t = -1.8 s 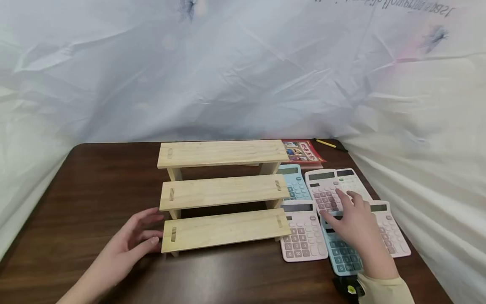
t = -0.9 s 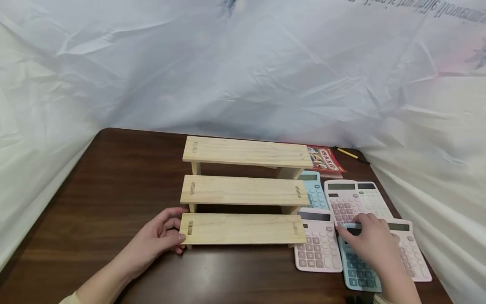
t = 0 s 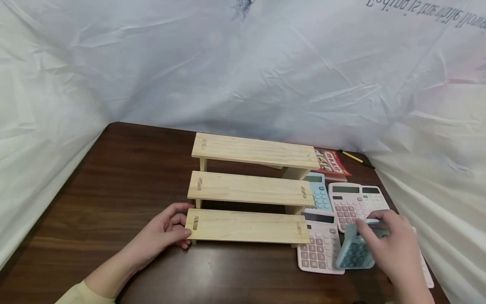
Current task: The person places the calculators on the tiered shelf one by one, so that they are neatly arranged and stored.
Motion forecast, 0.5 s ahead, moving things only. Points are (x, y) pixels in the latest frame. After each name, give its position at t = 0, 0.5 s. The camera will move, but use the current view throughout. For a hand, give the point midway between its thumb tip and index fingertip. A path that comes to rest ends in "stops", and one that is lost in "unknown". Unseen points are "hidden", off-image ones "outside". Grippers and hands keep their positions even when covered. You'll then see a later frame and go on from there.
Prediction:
light blue calculator: (359, 247) (347, 218)
right hand: (368, 223) (358, 196)

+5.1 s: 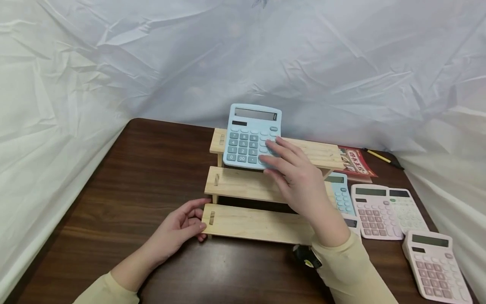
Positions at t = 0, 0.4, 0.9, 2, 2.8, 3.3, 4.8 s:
pink calculator: (351, 225) (351, 225) (351, 225) (351, 225) (342, 245) (343, 243) (359, 186)
right hand: (264, 164) (261, 161) (297, 172) (332, 236) (330, 237) (337, 235) (353, 186)

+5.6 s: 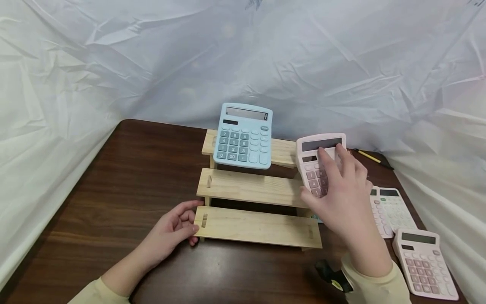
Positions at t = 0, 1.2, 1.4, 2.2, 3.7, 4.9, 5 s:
pink calculator: (323, 167) (298, 155) (298, 155) (298, 145) stops
right hand: (315, 171) (289, 170) (294, 178) (301, 170) (334, 171) (318, 187) (317, 186)

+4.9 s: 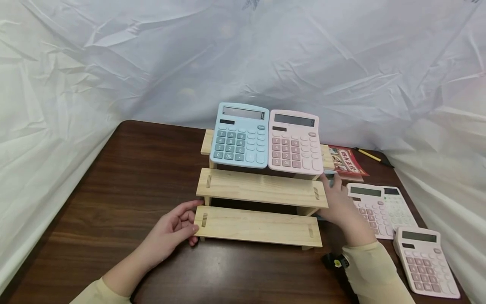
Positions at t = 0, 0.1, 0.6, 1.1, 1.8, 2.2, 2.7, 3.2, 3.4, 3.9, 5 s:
light blue calculator: (329, 194) (329, 194) (332, 196) (346, 182) (348, 219) (312, 222) (277, 214) (267, 207) (265, 206) (269, 200) (247, 191)
right hand: (317, 186) (316, 185) (326, 180) (347, 174) (342, 216) (308, 226) (272, 224) (262, 216) (260, 217) (262, 208) (257, 217)

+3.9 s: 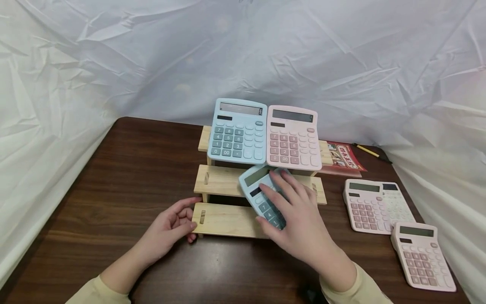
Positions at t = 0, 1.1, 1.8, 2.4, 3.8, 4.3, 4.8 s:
light blue calculator: (267, 197) (245, 188) (236, 178) stops
pink calculator: (368, 206) (368, 206) (368, 206) (368, 206) (365, 207) (361, 208) (356, 206)
right hand: (260, 205) (255, 214) (250, 203) (271, 216) (347, 178) (341, 180) (348, 181)

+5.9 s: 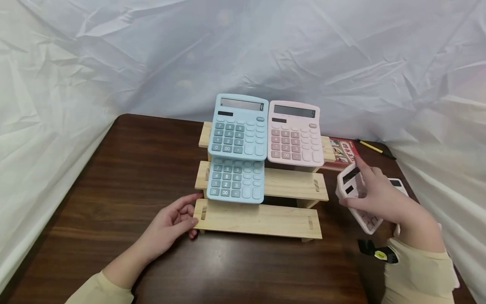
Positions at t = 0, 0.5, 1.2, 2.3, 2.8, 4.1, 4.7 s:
pink calculator: (361, 198) (358, 204) (325, 217) (303, 205) (301, 194) stops
right hand: (351, 178) (350, 188) (316, 213) (298, 202) (293, 192) (296, 213) (303, 213)

